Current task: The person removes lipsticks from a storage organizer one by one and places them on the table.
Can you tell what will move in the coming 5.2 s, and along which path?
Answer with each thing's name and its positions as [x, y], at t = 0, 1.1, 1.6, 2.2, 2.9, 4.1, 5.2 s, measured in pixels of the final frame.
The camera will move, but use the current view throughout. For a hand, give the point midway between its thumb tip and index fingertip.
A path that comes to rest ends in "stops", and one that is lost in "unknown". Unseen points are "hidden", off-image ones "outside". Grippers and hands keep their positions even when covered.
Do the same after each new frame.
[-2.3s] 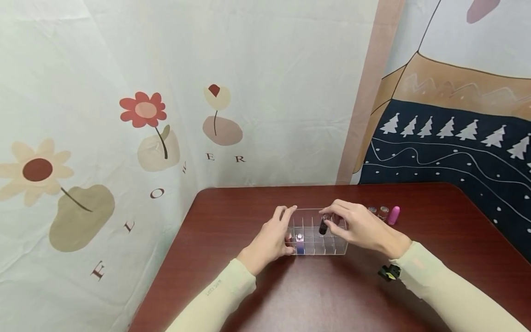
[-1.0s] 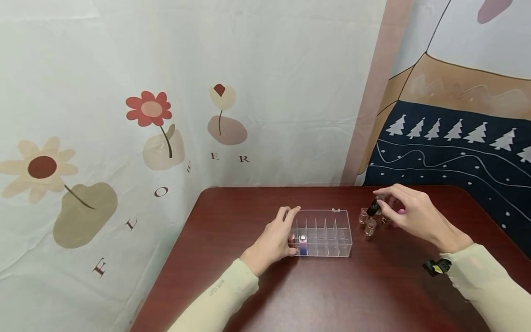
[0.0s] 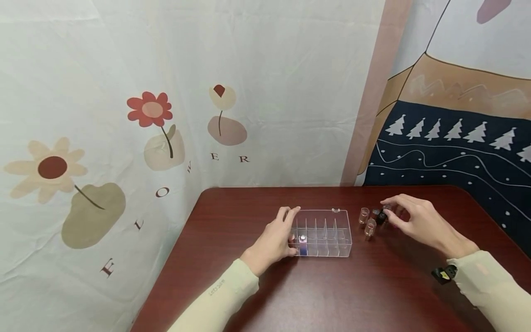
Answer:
right hand: [377, 211] [375, 220] [374, 222] [374, 222] [374, 223] [372, 216] [327, 221]

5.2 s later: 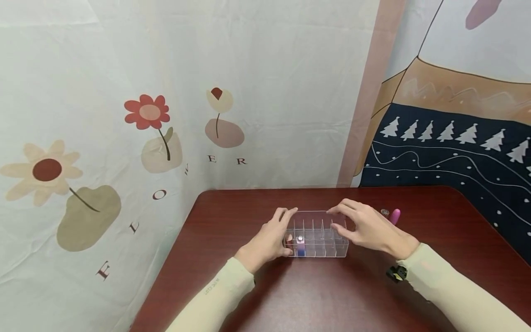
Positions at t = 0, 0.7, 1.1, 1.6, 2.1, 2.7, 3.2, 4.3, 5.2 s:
blue and pink gradient lipstick: [300, 246] [300, 246] [300, 246] [300, 246] [300, 246] [301, 246] [300, 246] [304, 238] [319, 229]
right hand: [324, 222] [302, 234] [296, 237] [292, 242] [291, 243] [291, 241] [291, 241] [295, 231] [312, 223]

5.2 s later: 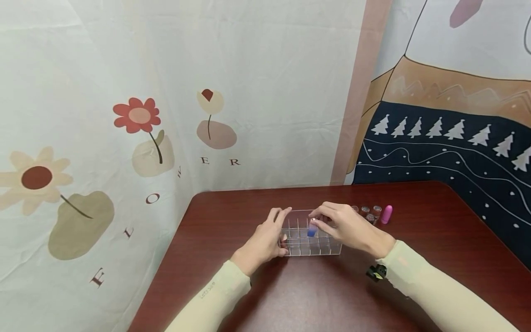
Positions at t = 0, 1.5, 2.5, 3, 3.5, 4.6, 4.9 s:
blue and pink gradient lipstick: [313, 228] [346, 212] [372, 206] [380, 207] [384, 209] [381, 222] [380, 223]
right hand: [305, 222] [341, 206] [367, 199] [375, 198] [378, 200] [374, 214] [375, 216]

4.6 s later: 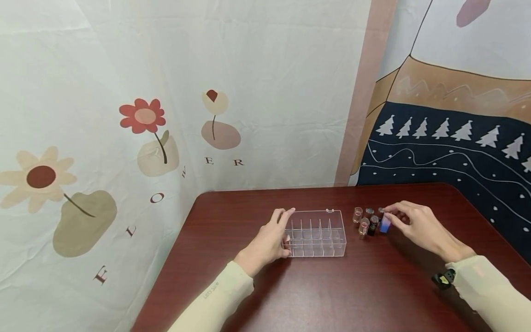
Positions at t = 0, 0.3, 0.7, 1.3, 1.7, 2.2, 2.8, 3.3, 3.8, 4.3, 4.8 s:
right hand: [379, 216] [379, 217] [379, 218] [377, 219] [377, 219] [378, 216] [367, 214] [347, 216] [329, 219] [309, 223] [290, 232]

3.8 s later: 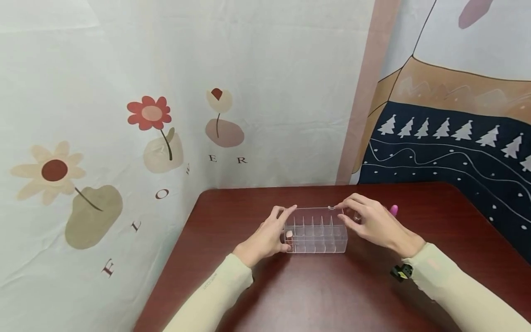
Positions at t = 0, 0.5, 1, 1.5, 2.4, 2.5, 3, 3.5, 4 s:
reddish-brown lipstick with metallic top: [289, 240] [289, 240] [289, 240] [289, 240] [288, 240] [288, 240] [290, 240] [293, 238] [300, 232]
right hand: [331, 215] [311, 219] [293, 228] [285, 234] [282, 237] [282, 238] [282, 236] [286, 233] [295, 229]

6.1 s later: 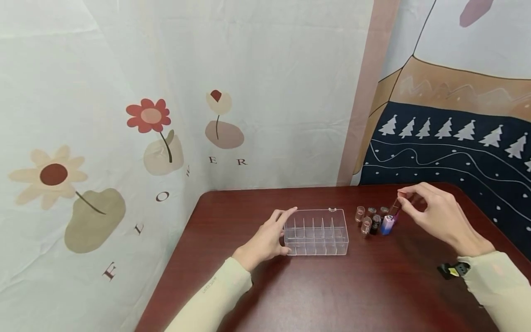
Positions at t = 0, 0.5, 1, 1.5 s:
reddish-brown lipstick with metallic top: [396, 206] [401, 212] [398, 221] [397, 224]
right hand: [394, 199] [400, 206] [395, 215] [392, 219]

